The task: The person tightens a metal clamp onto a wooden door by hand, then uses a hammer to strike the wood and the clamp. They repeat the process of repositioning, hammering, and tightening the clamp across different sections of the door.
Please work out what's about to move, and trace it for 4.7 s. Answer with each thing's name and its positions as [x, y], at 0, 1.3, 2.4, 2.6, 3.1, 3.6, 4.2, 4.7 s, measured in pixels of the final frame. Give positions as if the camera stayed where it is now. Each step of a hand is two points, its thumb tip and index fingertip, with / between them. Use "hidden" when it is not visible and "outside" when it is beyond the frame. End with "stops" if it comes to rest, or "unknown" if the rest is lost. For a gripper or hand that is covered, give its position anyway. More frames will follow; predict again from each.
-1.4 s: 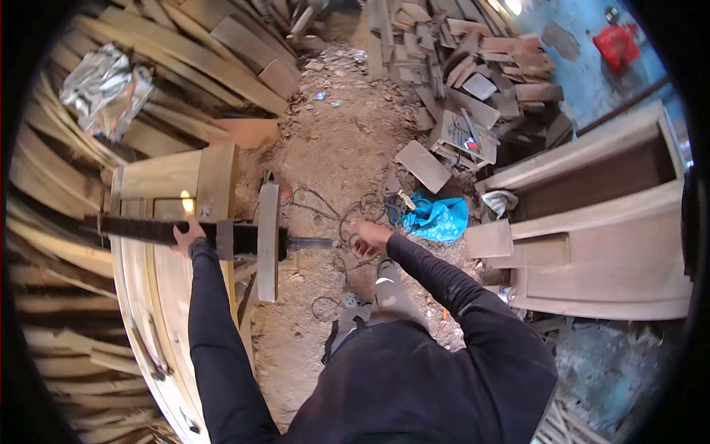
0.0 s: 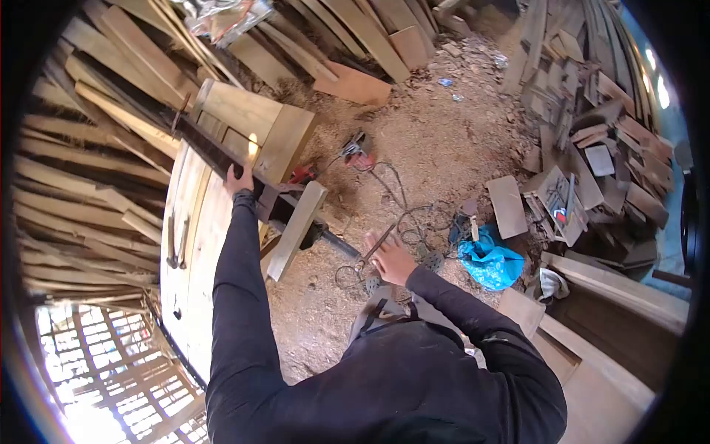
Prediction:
right hand: [381, 260]/[371, 238] [383, 261]/[374, 234] [384, 259]/[377, 228] [366, 309]/[334, 299] [377, 309]/[344, 295] [371, 304]/[337, 294] [369, 306]/[339, 296] [412, 203]/[407, 206]

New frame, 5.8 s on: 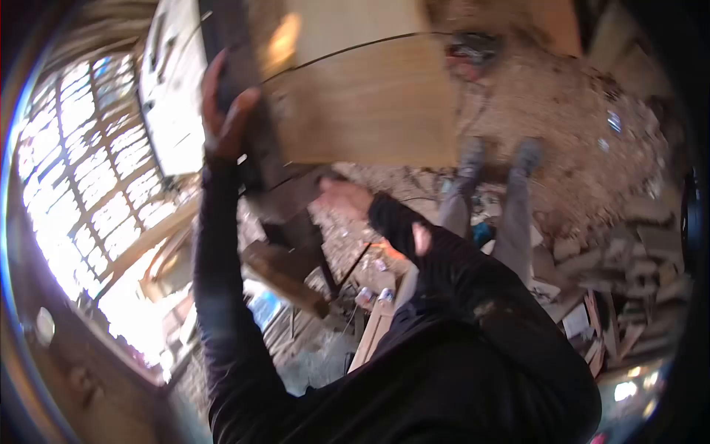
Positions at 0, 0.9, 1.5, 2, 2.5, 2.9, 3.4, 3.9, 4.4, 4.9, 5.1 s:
long dark metal bar clamp: [246, 111] [226, 21] outside [210, 1] [231, 84] [229, 75] [233, 85] [226, 77] [227, 91] stops
thin wooden strip: hidden [588, 2] outside hidden [648, 245] [556, 287] [453, 326] [354, 309] [260, 258] [223, 236] [227, 239]
left hand: [252, 93]/[223, 58] [259, 88]/[204, 54] [265, 93]/[219, 55] [254, 92]/[207, 60] [250, 94]/[193, 69] [253, 94]/[195, 68] [251, 94]/[196, 68] [252, 95]/[190, 71] [203, 142]/[182, 123] [203, 179]/[205, 178] [240, 170]/[252, 169]
right hand: [325, 184]/[310, 183] [554, 160]/[563, 140] [574, 13]/[576, 15] unknown

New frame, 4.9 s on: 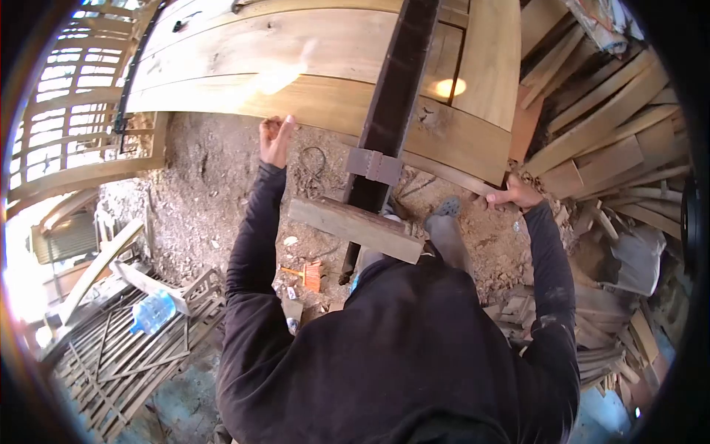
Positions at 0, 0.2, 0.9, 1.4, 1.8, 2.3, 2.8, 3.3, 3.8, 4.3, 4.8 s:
long dark metal bar clamp: [399, 78] [399, 78] [399, 78] [399, 78] [399, 78] [415, 93] [330, 98] [303, 98] [370, 93] [401, 93] [389, 94]
thin wooden strip: [427, 165] [429, 167] [428, 169] [413, 169] [419, 165] [410, 164] [404, 163] [408, 164] stops
left hand: [287, 119]/[278, 120] [310, 134]/[313, 140] [328, 131]/[341, 137] [338, 122]/[348, 121] [335, 122]/[346, 121] [337, 123]/[347, 126] [338, 122]/[343, 127] [334, 121]/[339, 130] [339, 122]/[345, 127] [335, 122]/[344, 129] [334, 122]/[338, 134]
right hand: [490, 198]/[478, 183] [491, 199]/[479, 186] [500, 189]/[489, 176] [487, 189]/[487, 182] [459, 233]/[466, 224] [321, 248]/[336, 237] [372, 306]/[399, 318] [319, 304]/[348, 332] [278, 281]/[317, 284] [359, 272]/[385, 270] [334, 262]/[338, 256]

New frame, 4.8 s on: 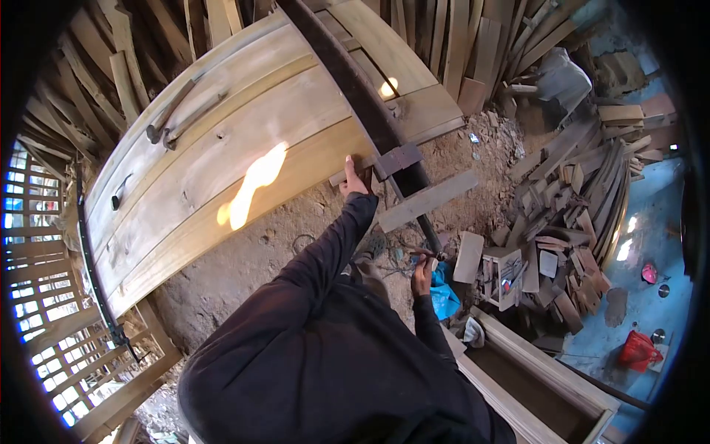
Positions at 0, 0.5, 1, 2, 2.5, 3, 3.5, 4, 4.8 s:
long dark metal bar clamp: [368, 111] [372, 111] [364, 111] [371, 103] [369, 101] [376, 104] [370, 106] [361, 108] [356, 120]
left hand: [346, 158]/[348, 170] [346, 158]/[349, 165] [352, 163]/[365, 169] [401, 126]/[408, 108] [411, 128]/[408, 107] [421, 201]/[390, 217] [412, 198]/[406, 223] [416, 207]/[399, 230] [442, 216]/[444, 176]
right hand: [423, 256]/[420, 252] [425, 278]/[412, 284] [391, 287]/[403, 286] [494, 205]/[488, 202] [468, 229]/[469, 217] [468, 241]/[476, 227] [450, 243]/[459, 238] [415, 264]/[399, 263] [411, 280]/[399, 281]

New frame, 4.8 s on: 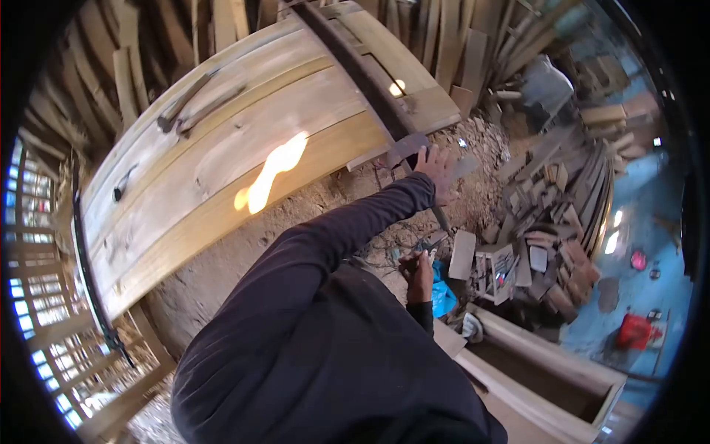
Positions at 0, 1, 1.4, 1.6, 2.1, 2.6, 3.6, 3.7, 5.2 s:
long dark metal bar clamp: [383, 105] [378, 93] [377, 100] [377, 101] [371, 102] [376, 103] [358, 112] [357, 116] [356, 71]
left hand: [452, 191]/[452, 157] [445, 190]/[450, 159] [457, 187]/[456, 156] [456, 185]/[458, 153] [453, 188]/[456, 153] [404, 138]/[391, 109] [465, 178]/[462, 164] [464, 178]/[461, 164] [189, 101]/[183, 93]
right hand: [427, 252]/[415, 255] [421, 244]/[425, 254] [439, 239]/[435, 249] [446, 233]/[444, 247] [490, 191]/[479, 200] [496, 192]/[496, 193] [470, 189]/[465, 198] [463, 193]/[460, 201] [425, 55]/[429, 42]

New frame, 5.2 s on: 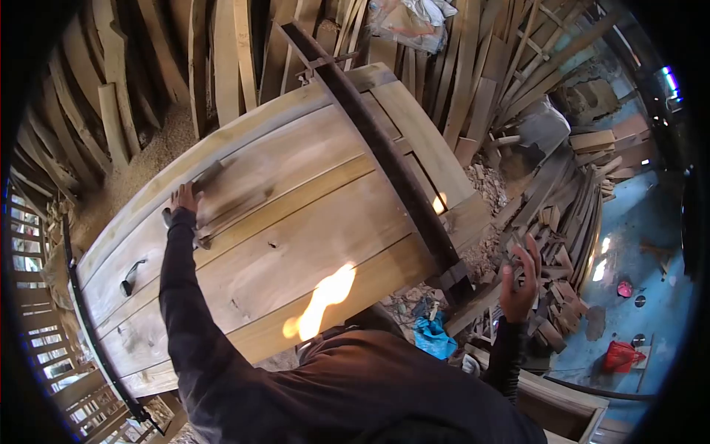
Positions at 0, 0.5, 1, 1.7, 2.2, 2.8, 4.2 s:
wooden-handled club hammer: [197, 185] [354, 174] [471, 108] [469, 92] [486, 91] [438, 98] [550, 164]
left hand: [200, 193]/[190, 181] [373, 189]/[380, 177] [378, 155]/[357, 125] [382, 170]/[369, 141] unknown
right hand: [514, 267]/[519, 248] [426, 201]/[426, 168] [477, 114]/[472, 128] [472, 92]/[467, 102] [481, 95]/[476, 104] [445, 98]/[444, 108] [555, 164]/[550, 172]

